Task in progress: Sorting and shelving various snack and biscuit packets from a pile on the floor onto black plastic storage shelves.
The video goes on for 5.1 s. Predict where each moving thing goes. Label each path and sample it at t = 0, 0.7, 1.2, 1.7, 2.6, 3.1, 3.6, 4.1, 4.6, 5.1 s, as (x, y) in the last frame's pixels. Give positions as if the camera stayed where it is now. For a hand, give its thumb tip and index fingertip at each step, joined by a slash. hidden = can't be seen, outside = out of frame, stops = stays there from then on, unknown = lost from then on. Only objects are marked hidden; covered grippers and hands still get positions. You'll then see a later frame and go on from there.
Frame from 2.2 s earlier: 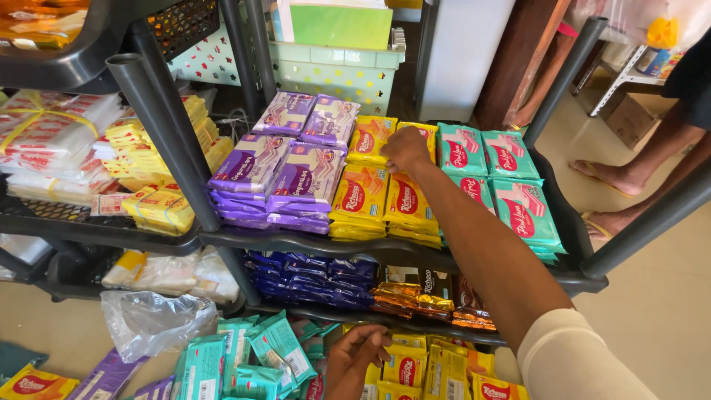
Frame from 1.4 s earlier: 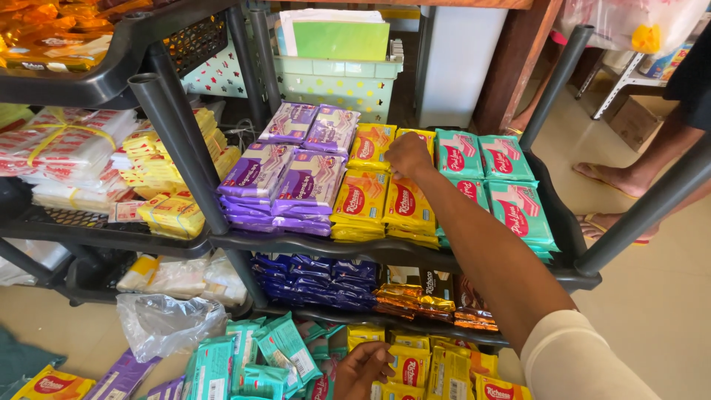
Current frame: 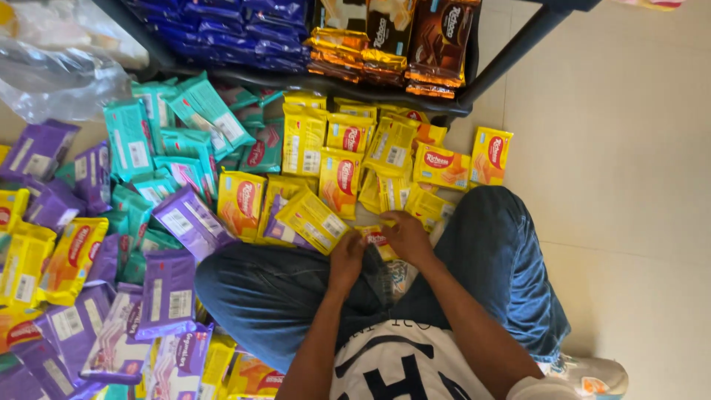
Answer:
yellow Richeese wafer packet: (379, 241) (381, 246) (368, 237) (361, 224) (365, 48) outside outside outside outside outside
left hand: (365, 240)/(360, 231) (377, 248)/(368, 243) (343, 226)/(339, 218) (350, 224)/(350, 216) (346, 85)/(344, 47) outside outside outside outside outside
right hand: (383, 228)/(382, 218) (399, 252)/(392, 234) (399, 231)/(397, 220) (389, 227)/(378, 224) (407, 91)/(393, 75) outside outside outside outside outside

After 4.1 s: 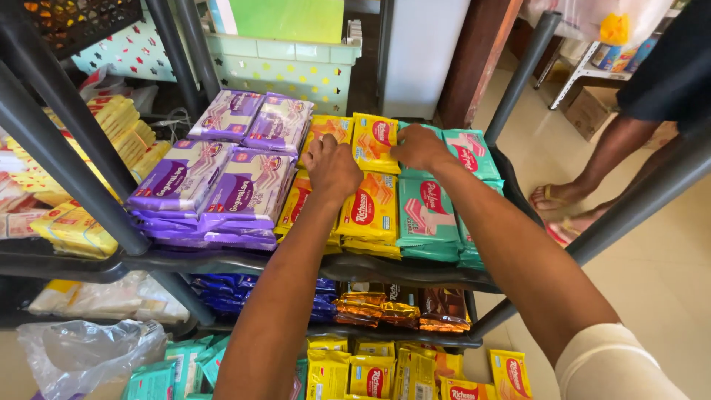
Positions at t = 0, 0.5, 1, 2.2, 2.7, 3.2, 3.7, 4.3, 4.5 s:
left hand: (350, 168)/(347, 158) (352, 165)/(348, 156) (355, 170)/(349, 159) outside outside outside outside outside outside
right hand: (392, 153)/(398, 144) (379, 151)/(387, 132) (383, 153)/(384, 135) outside outside outside outside outside outside

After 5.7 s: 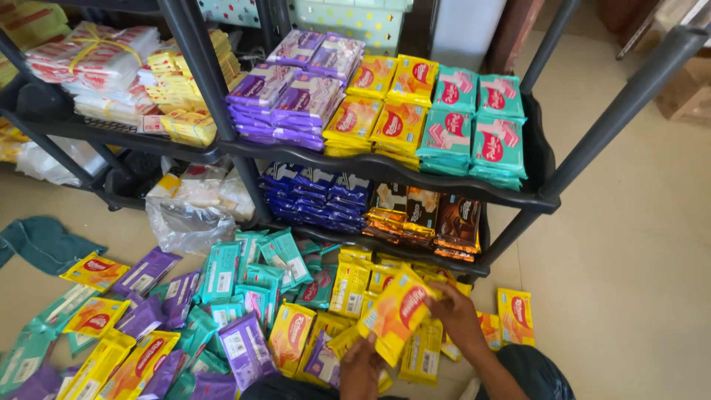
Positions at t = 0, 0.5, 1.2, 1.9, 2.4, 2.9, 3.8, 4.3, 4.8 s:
yellow Richeese wafer packet: (399, 313) (351, 149) (344, 118) (345, 120) (350, 114) stops
yellow Richeese wafer packet: (484, 330) (484, 330) (484, 330) (484, 330) (484, 330) (484, 330) (454, 329) (426, 363) (415, 355)
left hand: (374, 338)/(377, 335) (333, 183)/(341, 179) (341, 136)/(344, 137) (339, 137)/(342, 144) (356, 188)/(360, 189) (387, 337)/(391, 335) (391, 382)/(394, 382) (415, 393)/(412, 382) (401, 385)/(397, 374)
right hand: (428, 299)/(429, 289) (388, 131)/(387, 116) (363, 105)/(368, 95) (367, 111)/(367, 103) (367, 147)/(365, 135) (419, 291)/(416, 283) (453, 339)/(458, 312) (444, 347)/(446, 341) (433, 333)/(435, 318)

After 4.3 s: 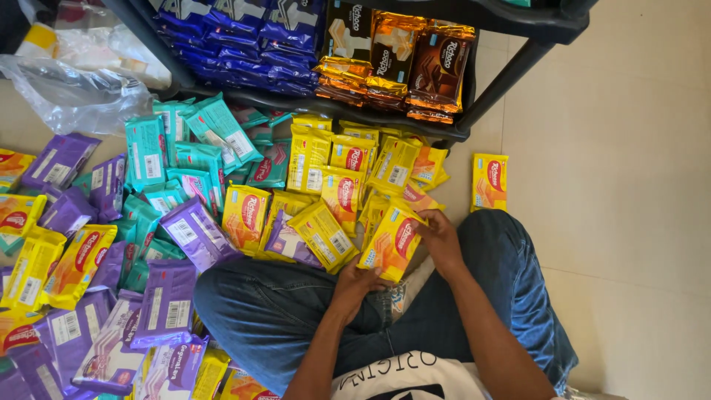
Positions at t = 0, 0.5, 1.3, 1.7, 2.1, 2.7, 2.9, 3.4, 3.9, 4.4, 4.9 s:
yellow Richeese wafer packet: (393, 241) (382, 235) (355, 23) outside outside outside outside stops
yellow Richeese wafer packet: (490, 182) (490, 182) (490, 182) (490, 182) (490, 182) (490, 182) (490, 182) (490, 182) (490, 182) (489, 173) (445, 178)
left hand: (381, 268)/(379, 256) (367, 262)/(364, 251) (330, 104)/(343, 105) outside outside outside outside (364, 78)/(373, 65) (365, 235)/(371, 227) (361, 264)/(366, 264) (359, 257)/(364, 257)
right hand: (413, 224)/(416, 217) (403, 213)/(405, 196) outside outside outside outside outside outside (485, 158)/(483, 153) (465, 205)/(480, 194) (430, 193)/(438, 183)

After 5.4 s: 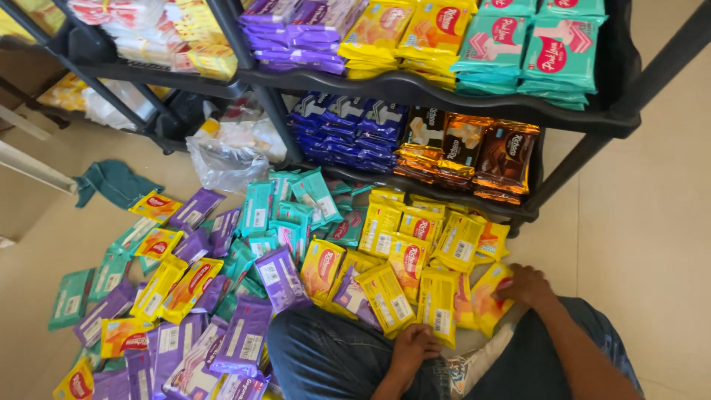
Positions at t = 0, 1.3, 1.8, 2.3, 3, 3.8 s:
yellow Richeese wafer packet: (492, 298) (440, 317) (426, 316) (418, 272) (407, 38) outside
right hand: (493, 294)/(512, 267) (475, 294)/(474, 291) (451, 307)/(457, 296) (453, 268)/(454, 250) (463, 28)/outside outside

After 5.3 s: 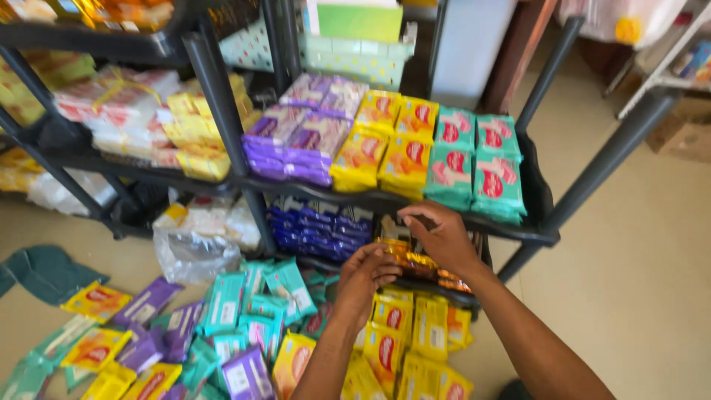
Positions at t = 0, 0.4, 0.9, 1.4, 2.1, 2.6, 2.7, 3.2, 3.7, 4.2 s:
yellow Richeese wafer packet: (365, 382) (365, 382) outside outside (384, 399) outside outside (381, 378) (377, 274) (363, 157)
left hand: (380, 251)/(385, 247) (376, 369)/(381, 364) outside outside outside outside outside outside (355, 310)/(367, 318) (347, 181)/(356, 195)
right hand: (408, 220)/(404, 213) (403, 323)/(399, 316) outside/(380, 393) outside outside outside/(403, 380) (406, 390)/(402, 374) (403, 358)/(403, 347) (410, 257)/(411, 238) (388, 139)/(393, 131)

